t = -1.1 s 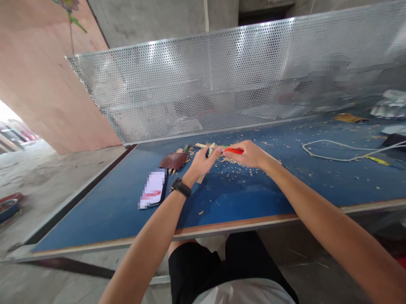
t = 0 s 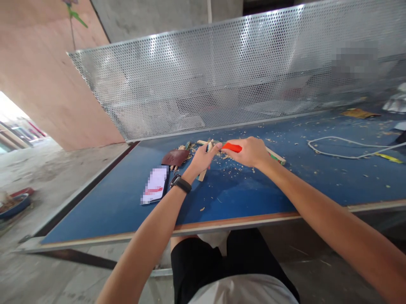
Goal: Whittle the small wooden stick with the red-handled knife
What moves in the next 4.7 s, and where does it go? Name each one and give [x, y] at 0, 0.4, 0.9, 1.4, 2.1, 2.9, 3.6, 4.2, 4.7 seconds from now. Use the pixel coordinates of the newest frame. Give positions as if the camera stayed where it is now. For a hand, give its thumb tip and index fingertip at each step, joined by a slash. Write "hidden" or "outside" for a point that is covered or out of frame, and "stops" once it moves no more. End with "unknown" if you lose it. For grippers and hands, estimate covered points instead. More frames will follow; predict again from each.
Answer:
left hand: [222, 144]/[214, 153] [226, 146]/[216, 155] [226, 146]/[215, 155] [225, 146]/[214, 156] [224, 143]/[214, 156] [225, 143]/[216, 155] [224, 144]/[213, 157] [223, 141]/[212, 154] [218, 136]/[212, 152]

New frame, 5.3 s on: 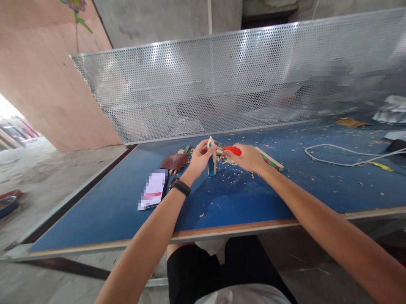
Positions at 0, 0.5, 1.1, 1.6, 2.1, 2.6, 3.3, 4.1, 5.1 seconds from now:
small pointed wooden stick: [211, 157] [212, 157] [207, 157] [206, 158] [204, 158] [203, 160] stops
left hand: [218, 145]/[215, 143] [219, 146]/[216, 142] [207, 141]/[211, 143] [207, 138]/[211, 147] [216, 150]/[212, 151] [222, 151]/[212, 160] [224, 154]/[207, 161] [221, 151]/[214, 157] [221, 151]/[210, 160]
right hand: [225, 152]/[232, 156] [226, 149]/[231, 155] [229, 146]/[231, 154] [225, 151]/[225, 151] [223, 154]/[223, 154] [224, 157]/[225, 157] [223, 159]/[223, 156] [222, 158]/[220, 154] [221, 159]/[219, 154]

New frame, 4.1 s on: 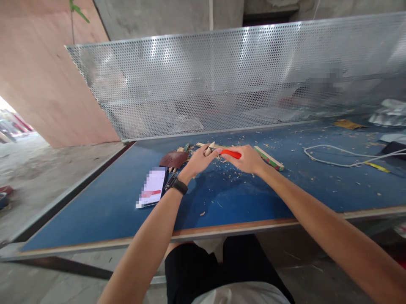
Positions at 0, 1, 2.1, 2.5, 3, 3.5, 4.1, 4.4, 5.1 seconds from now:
left hand: [222, 150]/[215, 156] [221, 150]/[210, 158] [221, 149]/[208, 160] [220, 150]/[208, 160] [220, 150]/[208, 160] [223, 149]/[209, 160] stops
right hand: [222, 156]/[220, 152] [221, 157]/[220, 152] [224, 155]/[222, 154] [224, 156]/[222, 156] [222, 157]/[222, 153] [223, 156]/[221, 154] [221, 156]/[222, 152] [221, 152]/[222, 151] [225, 147]/[228, 152]

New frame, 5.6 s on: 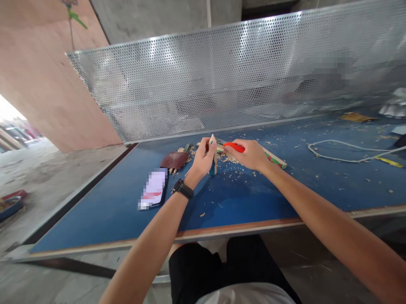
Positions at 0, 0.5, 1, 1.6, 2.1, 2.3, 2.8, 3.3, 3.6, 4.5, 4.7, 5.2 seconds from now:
small pointed wooden stick: [213, 155] [213, 155] [212, 155] [207, 159] [206, 157] [207, 156] [207, 156] [207, 158] stops
left hand: [216, 142]/[215, 145] [217, 142]/[215, 142] [213, 140]/[213, 141] [214, 141]/[210, 146] [213, 140]/[217, 146] [210, 143]/[216, 149] [218, 147]/[214, 152] [222, 146]/[214, 155] [222, 146]/[212, 156] [222, 147]/[213, 158] [222, 147]/[211, 158] [223, 146]/[209, 158]

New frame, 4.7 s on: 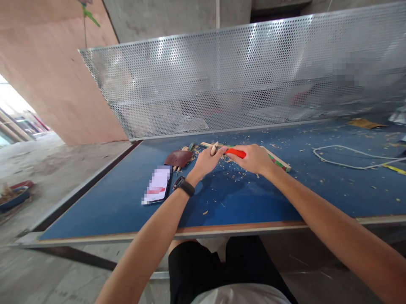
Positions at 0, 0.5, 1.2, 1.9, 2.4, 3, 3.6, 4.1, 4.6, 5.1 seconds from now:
right hand: [227, 155]/[229, 153] [227, 154]/[228, 158] [226, 154]/[225, 157] [226, 152]/[230, 158] [226, 154]/[227, 162] [225, 153]/[227, 156] [226, 152]/[228, 160] [225, 152]/[226, 159] [225, 152]/[230, 156] [225, 152]/[231, 157]

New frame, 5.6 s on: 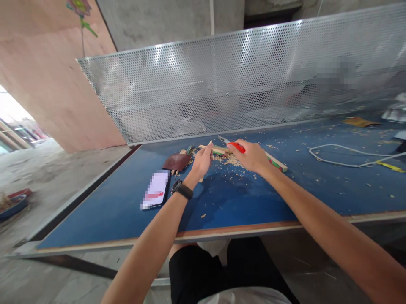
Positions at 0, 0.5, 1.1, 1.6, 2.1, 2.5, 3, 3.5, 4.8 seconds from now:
red-handled knife: [233, 145] [233, 149] [232, 152] stops
left hand: [212, 140]/[211, 156] [209, 146]/[213, 155] [223, 149]/[216, 158] [224, 153]/[215, 158] [222, 147]/[215, 159] stops
right hand: [228, 145]/[231, 150] [225, 150]/[227, 154] [225, 153]/[226, 157] [225, 153]/[226, 157] [224, 154]/[224, 157] [224, 153]/[227, 154] [224, 157]/[225, 158] [225, 155]/[226, 158] [224, 154]/[228, 160]

